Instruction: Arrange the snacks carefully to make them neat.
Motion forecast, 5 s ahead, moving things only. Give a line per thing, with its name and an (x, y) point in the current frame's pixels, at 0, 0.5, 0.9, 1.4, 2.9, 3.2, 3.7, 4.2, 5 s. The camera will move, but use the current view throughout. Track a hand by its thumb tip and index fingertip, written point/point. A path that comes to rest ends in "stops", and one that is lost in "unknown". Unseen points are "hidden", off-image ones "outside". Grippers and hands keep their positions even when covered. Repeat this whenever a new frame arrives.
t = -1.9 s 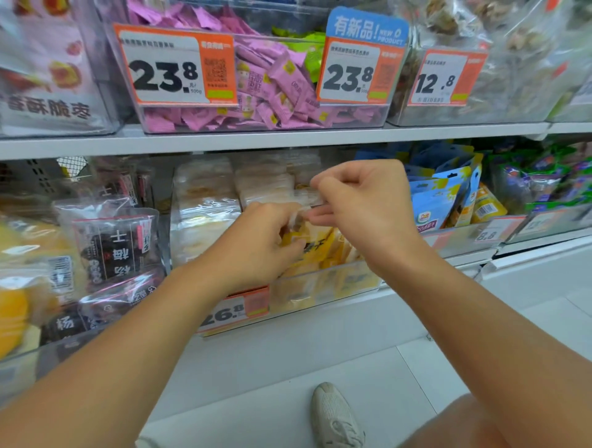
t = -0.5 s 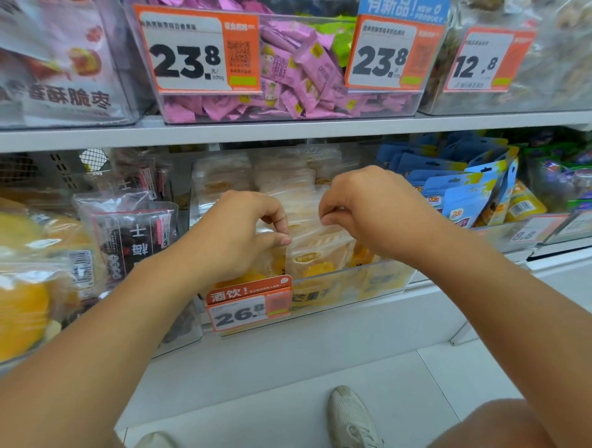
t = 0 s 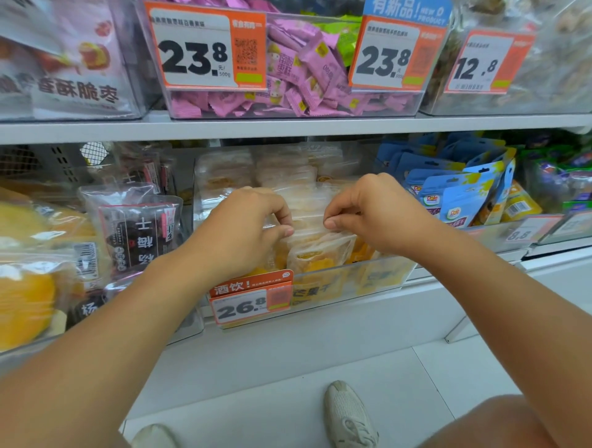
yellow dried mango packet: (28, 305) (28, 305) (28, 305) (42, 309) (80, 221) (137, 152) (247, 231) (234, 268) (237, 272)
yellow dried mango packet: hidden hidden outside outside outside outside (32, 162) (109, 169) (175, 160)
left hand: (295, 226)/(291, 229) (269, 254)/(273, 219) (174, 221)/(170, 207) outside (40, 195)/outside (90, 159)/(70, 128) (117, 163)/(103, 149) (171, 180)/(164, 159) (221, 169)/(214, 150)
right hand: (325, 221)/(323, 222) (330, 235)/(335, 234) (227, 238)/(253, 229) outside (11, 210)/(92, 148) (163, 214)/(180, 208) (245, 194)/(238, 191) (228, 269)/(248, 265) (251, 248)/(250, 257)

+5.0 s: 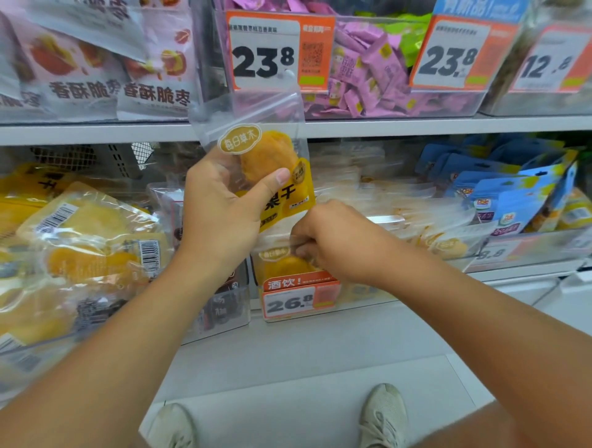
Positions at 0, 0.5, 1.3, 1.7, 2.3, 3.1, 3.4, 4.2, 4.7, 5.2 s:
yellow dried mango packet: (264, 162) (298, 156) (451, 145) (460, 162) (387, 237) (372, 267) hidden hidden hidden hidden
yellow dried mango packet: (28, 323) (28, 323) (28, 323) (28, 323) (28, 323) (28, 323) (28, 323) (46, 338) (25, 251) outside
yellow dried mango packet: (104, 263) (104, 263) (104, 263) (104, 263) (104, 263) (104, 263) (104, 263) (162, 249) (164, 219) (172, 221)
left hand: (285, 169)/(279, 151) (318, 168)/(306, 141) (398, 220)/(378, 199) (379, 240)/(368, 243) (347, 238)/(360, 226) (364, 218)/(365, 222) (267, 203)/(269, 197) (6, 326)/outside (10, 282)/outside outside/(8, 244)
right hand: (301, 246)/(301, 254) (336, 191)/(358, 171) (447, 167)/(451, 152) (453, 181)/(450, 169) (402, 229)/(406, 219) (393, 257)/(391, 249) (265, 193)/(269, 188) (26, 285)/(64, 263) (17, 207)/(25, 210) outside

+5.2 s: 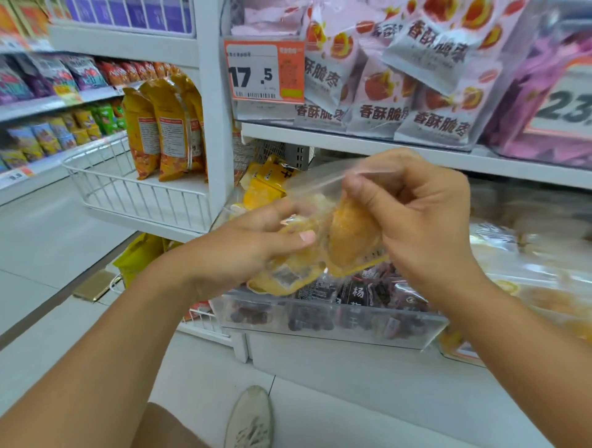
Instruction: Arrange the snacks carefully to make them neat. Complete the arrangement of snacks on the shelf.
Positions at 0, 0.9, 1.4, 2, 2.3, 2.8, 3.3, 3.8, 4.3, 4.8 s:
yellow dried mango packet: (291, 254) outside outside outside outside outside outside outside (522, 300) (545, 301)
yellow dried mango packet: (353, 226) (490, 222) outside outside outside (507, 192) (518, 206) (507, 193) (496, 183) (507, 181)
left hand: (327, 244)/(327, 223) outside/(576, 232) outside outside outside (571, 187)/(585, 183) (569, 201)/outside (552, 191)/outside (529, 185)/(555, 181) (543, 182)/(587, 179)
right hand: (345, 181)/(348, 176) outside outside outside outside outside outside outside (513, 290)/(509, 289) outside

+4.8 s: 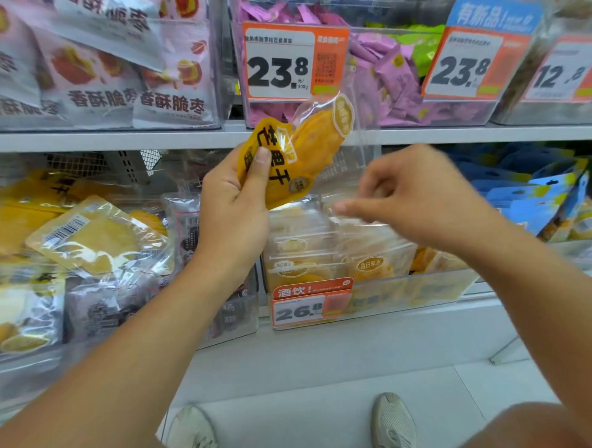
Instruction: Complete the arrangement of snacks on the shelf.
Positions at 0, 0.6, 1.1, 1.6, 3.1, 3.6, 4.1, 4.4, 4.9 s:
yellow dried mango packet: (305, 150) (409, 172) (370, 203) (362, 222) hidden hidden hidden hidden hidden
yellow dried mango packet: (100, 238) (100, 238) (100, 238) (100, 238) (104, 235) (88, 209) (87, 220) (123, 160) (237, 227)
yellow dried mango packet: hidden hidden hidden hidden (4, 246) (7, 244) outside outside (107, 183)
left hand: (264, 149)/(288, 139) (376, 257)/(350, 203) (376, 251)/(336, 235) (346, 216)/(337, 234) (64, 299)/outside (44, 297)/outside outside outside (107, 172)/(137, 185)
right hand: (331, 210)/(356, 207) (447, 166)/(434, 168) (389, 202)/(391, 212) (361, 215)/(370, 221) (58, 284)/(87, 218) (34, 244)/(61, 226) (6, 223)/(13, 217) (3, 138)/outside (200, 177)/(187, 180)

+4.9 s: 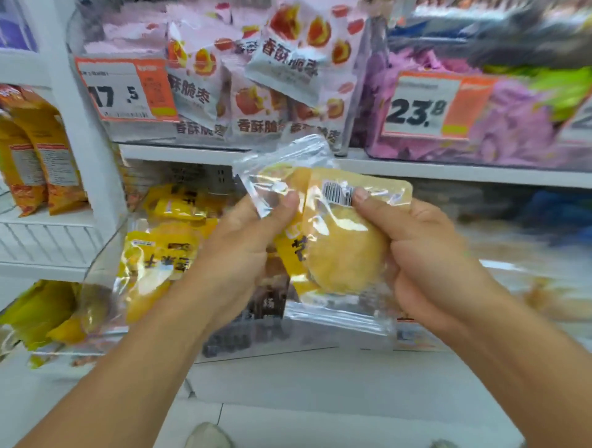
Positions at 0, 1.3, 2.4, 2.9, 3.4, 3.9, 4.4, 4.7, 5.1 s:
clear plastic bin of mango packets: (490, 286) (490, 286) (445, 293) (446, 295) (475, 327) (482, 331) stops
yellow dried mango packet: (350, 245) (589, 301) outside outside outside outside outside outside outside
yellow dried mango packet: (287, 199) outside outside outside outside outside outside outside outside
left hand: (293, 191)/(304, 202) outside (500, 315)/(509, 309) (517, 323)/(518, 326) (591, 366)/(578, 361) (548, 238)/(524, 213) (514, 230)/(522, 223) (511, 226)/(509, 232) (517, 218)/(510, 224)
right hand: (355, 200)/(336, 201) outside outside outside outside outside outside outside outside

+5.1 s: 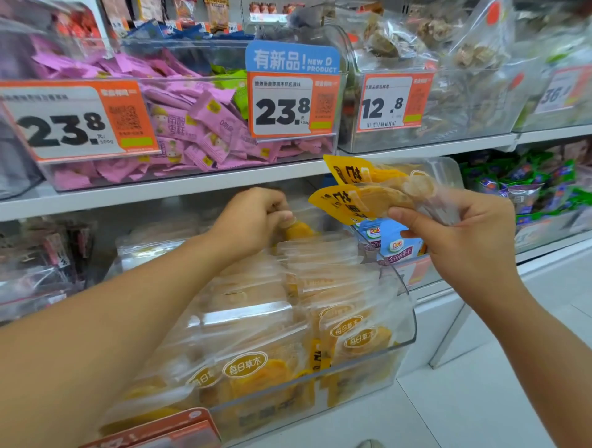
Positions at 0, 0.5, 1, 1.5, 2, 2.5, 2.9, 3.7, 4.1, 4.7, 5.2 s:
yellow dried mango packet: (375, 201) (370, 211) (309, 220) (291, 222) (337, 228) (368, 212) (378, 196) (312, 240) (304, 249) hidden hidden
yellow dried mango packet: (384, 176) (377, 184) (314, 190) (292, 194) (342, 207) (378, 188) (385, 172) (303, 226) (295, 235) hidden hidden
left hand: (287, 213)/(283, 220) (300, 220)/(291, 228) (217, 254)/(218, 237) (220, 254)/(218, 253) (280, 230)/(291, 219) (279, 250)/(276, 242) (299, 214)/(285, 222) (288, 214)/(283, 227) (292, 244)/(292, 224) (294, 241)/(286, 224) (264, 259)/(261, 261)
right hand: (394, 210)/(400, 188) (387, 218)/(391, 193) (329, 224)/(328, 205) (308, 220)/(310, 214) (359, 228)/(357, 211) (387, 223)/(390, 205) (396, 204)/(398, 183) (322, 244)/(336, 236) (307, 255)/(315, 235) (289, 244)/(331, 249) (328, 228)/(333, 236)

